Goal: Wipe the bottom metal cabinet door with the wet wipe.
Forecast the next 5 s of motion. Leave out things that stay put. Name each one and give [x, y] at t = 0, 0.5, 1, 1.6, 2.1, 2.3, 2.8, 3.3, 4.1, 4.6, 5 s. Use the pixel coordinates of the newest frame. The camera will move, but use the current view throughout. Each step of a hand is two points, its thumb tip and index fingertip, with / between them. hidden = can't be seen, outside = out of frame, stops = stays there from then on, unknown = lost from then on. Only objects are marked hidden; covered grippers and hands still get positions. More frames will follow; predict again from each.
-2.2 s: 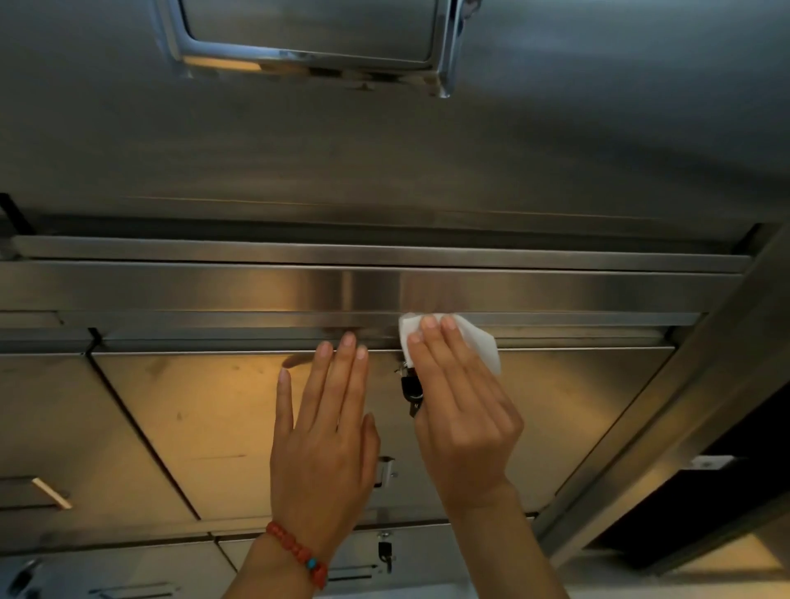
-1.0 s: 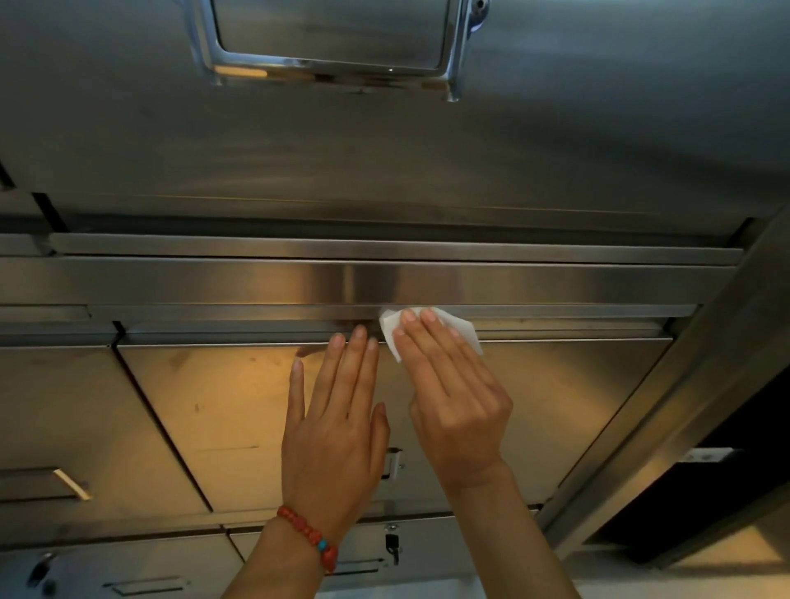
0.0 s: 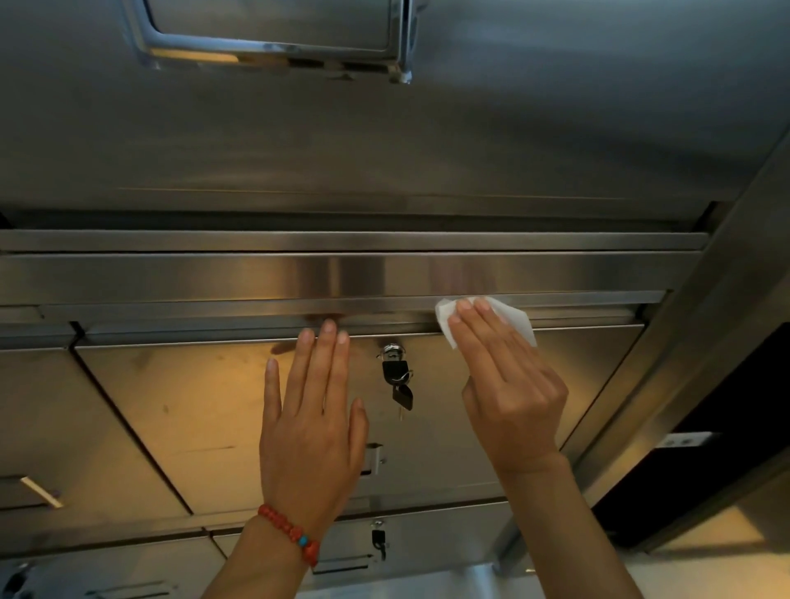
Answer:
white wet wipe: [486, 321] [515, 322] [521, 321] [537, 320] [595, 317] [592, 320] [616, 317] [629, 316] [612, 317] [609, 319] [590, 319]
right hand: [477, 329]/[463, 309] [496, 332]/[496, 311] [507, 328]/[497, 310] [534, 329]/[519, 310] [596, 329]/[583, 306] [590, 334]/[578, 310] [621, 330]/[605, 307] [642, 329]/[619, 306] [622, 331]/[600, 306] [609, 328]/[589, 306] [585, 333]/[565, 309]

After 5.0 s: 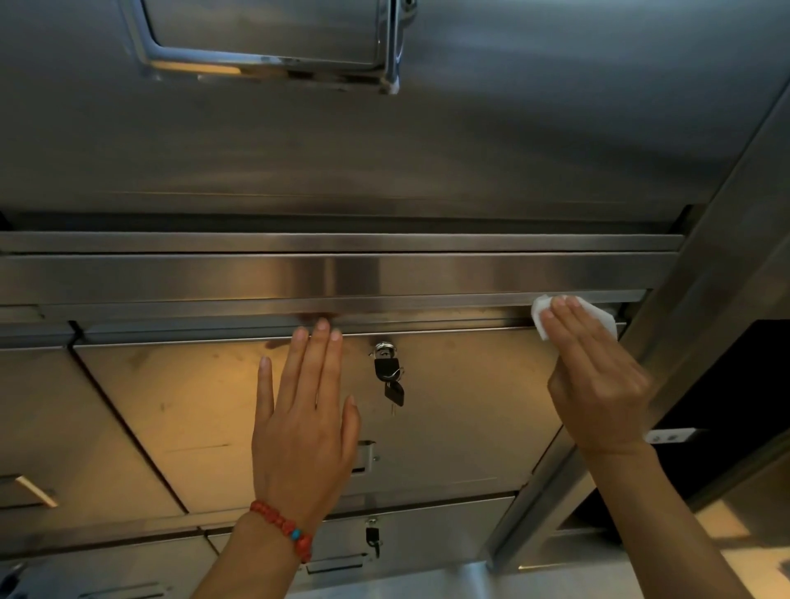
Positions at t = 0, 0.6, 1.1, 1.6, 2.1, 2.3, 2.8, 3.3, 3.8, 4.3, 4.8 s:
white wet wipe: [574, 317] [555, 318] [554, 317] [499, 318] [493, 319] [471, 320] [430, 323] [540, 314] [501, 314] [378, 327] [99, 355]
left hand: [346, 389]/[328, 329] [347, 389]/[327, 329] [347, 389]/[329, 330] [346, 390]/[328, 332] [345, 390]/[329, 330] [346, 391]/[330, 332] [346, 389]/[328, 331] [348, 391]/[328, 332] [338, 401]/[320, 344] [253, 415]/[244, 358] outside
right hand: [570, 331]/[550, 307] [545, 333]/[534, 311] [545, 330]/[528, 306] [493, 326]/[480, 307] [479, 327]/[471, 306] [457, 329]/[450, 308] [417, 331]/[410, 313] [540, 326]/[526, 302] [494, 329]/[486, 303] [375, 342]/[362, 321] [92, 369]/[72, 345]

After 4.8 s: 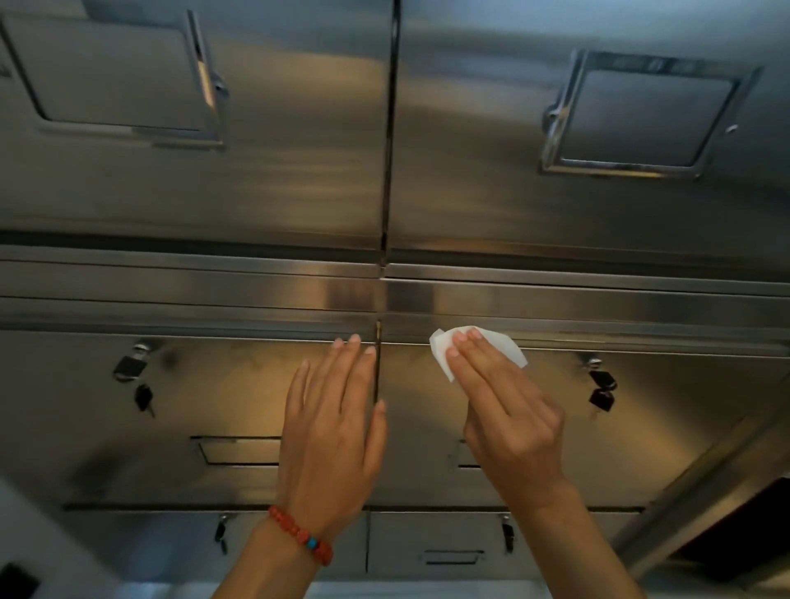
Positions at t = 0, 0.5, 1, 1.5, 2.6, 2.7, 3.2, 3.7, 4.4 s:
white wet wipe: [478, 351] [393, 346] [377, 341] [360, 333] [334, 333] [327, 332] [311, 329] [300, 330] [287, 329]
left hand: [375, 395]/[365, 352] [305, 389]/[301, 345] [273, 388]/[275, 348] [236, 388]/[244, 340] [211, 378]/[214, 337] stops
right hand: [470, 360]/[458, 343] [386, 353]/[376, 338] [375, 355]/[359, 334] [357, 352]/[337, 325] [323, 343]/[304, 323] [317, 344]/[297, 323] [307, 338]/[287, 320] [290, 337]/[271, 319] [278, 334]/[264, 319]

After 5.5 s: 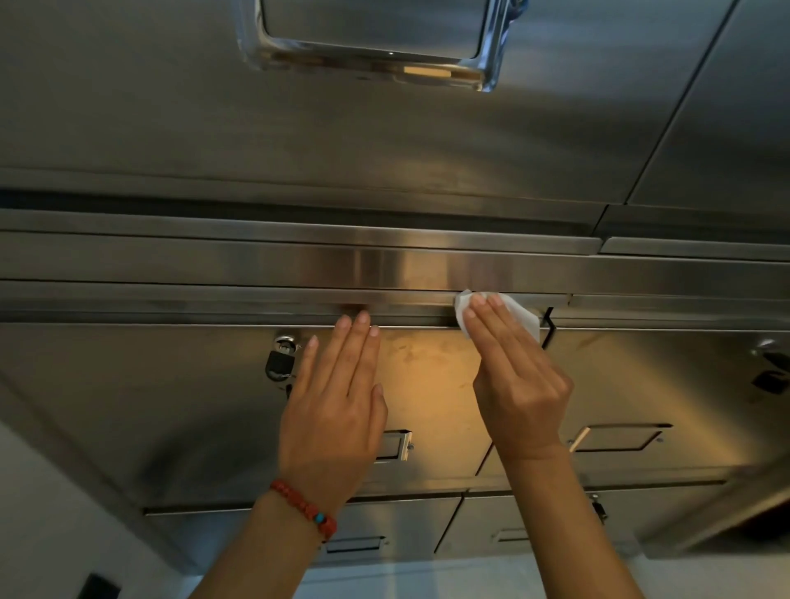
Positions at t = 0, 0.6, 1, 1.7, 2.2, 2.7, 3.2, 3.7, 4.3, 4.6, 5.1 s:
white wet wipe: [497, 316] [546, 316] [565, 317] [555, 320] [567, 321] [519, 321] [470, 317] [538, 319] [439, 317] [456, 316] [527, 314]
right hand: [483, 326]/[469, 305] [526, 328]/[519, 306] [542, 331]/[536, 308] [541, 333]/[530, 311] [550, 334]/[545, 310] [501, 333]/[489, 311] [456, 327]/[442, 310] [518, 329]/[505, 307] [420, 326]/[408, 308] [442, 324]/[428, 308] [513, 326]/[500, 307]

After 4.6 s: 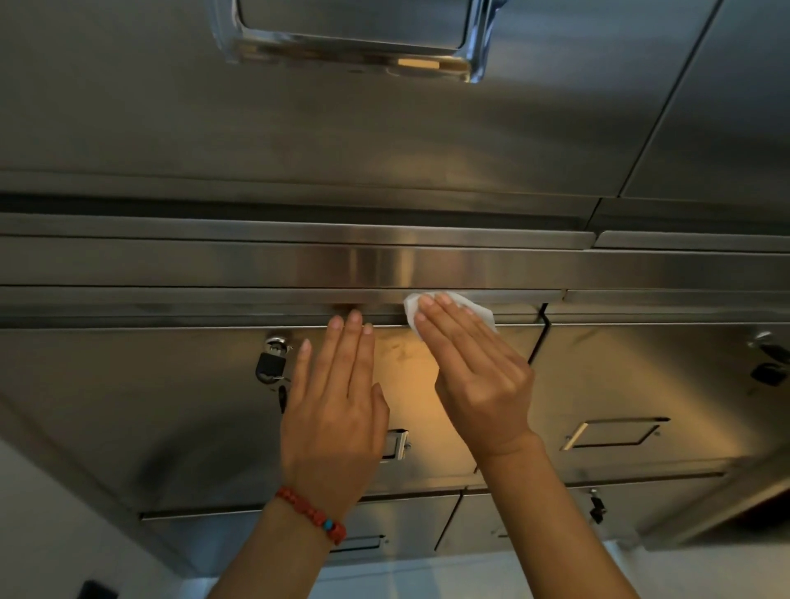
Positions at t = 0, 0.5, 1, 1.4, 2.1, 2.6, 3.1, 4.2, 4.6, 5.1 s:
white wet wipe: [449, 314] [521, 311] [532, 315] [474, 317] [379, 317] [335, 314] [356, 316] [341, 317] [360, 316] [374, 316]
left hand: [371, 375]/[358, 326] [370, 375]/[357, 325] [375, 389]/[352, 334] [335, 403]/[310, 346] [233, 388]/[222, 330] [212, 384]/[206, 328] stops
right hand: [435, 322]/[420, 306] [508, 323]/[494, 303] [519, 334]/[503, 306] [474, 332]/[445, 310] [365, 337]/[345, 307] [322, 327]/[306, 306] [343, 325]/[327, 303] [324, 323]/[313, 306] [342, 328]/[327, 306] [363, 324]/[348, 306]

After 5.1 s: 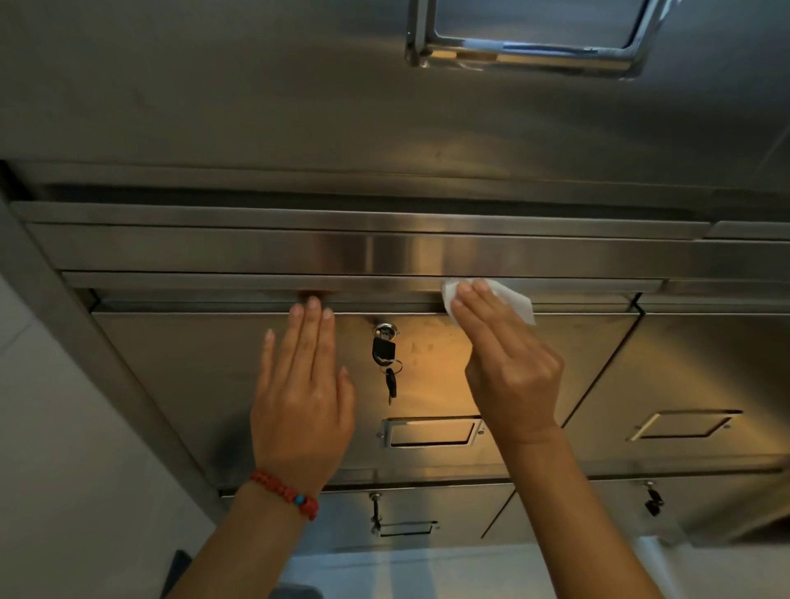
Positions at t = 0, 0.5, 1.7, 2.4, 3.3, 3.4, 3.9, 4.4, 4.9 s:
white wet wipe: [488, 303] [499, 303] [464, 301] [396, 301] [287, 298] [272, 299] [253, 296] [260, 296] [292, 296]
left hand: [337, 359]/[319, 312] [333, 360]/[320, 312] [332, 360]/[319, 313] [327, 366]/[320, 315] [217, 376]/[206, 321] [204, 377]/[194, 322] [193, 373]/[188, 321] [191, 372]/[184, 319] [193, 364]/[184, 318]
right hand: [476, 310]/[462, 293] [484, 315]/[476, 290] [448, 313]/[436, 292] [378, 314]/[370, 292] [270, 309]/[259, 289] [255, 310]/[240, 291] [238, 308]/[221, 290] [250, 300]/[237, 288] [280, 307]/[264, 288]

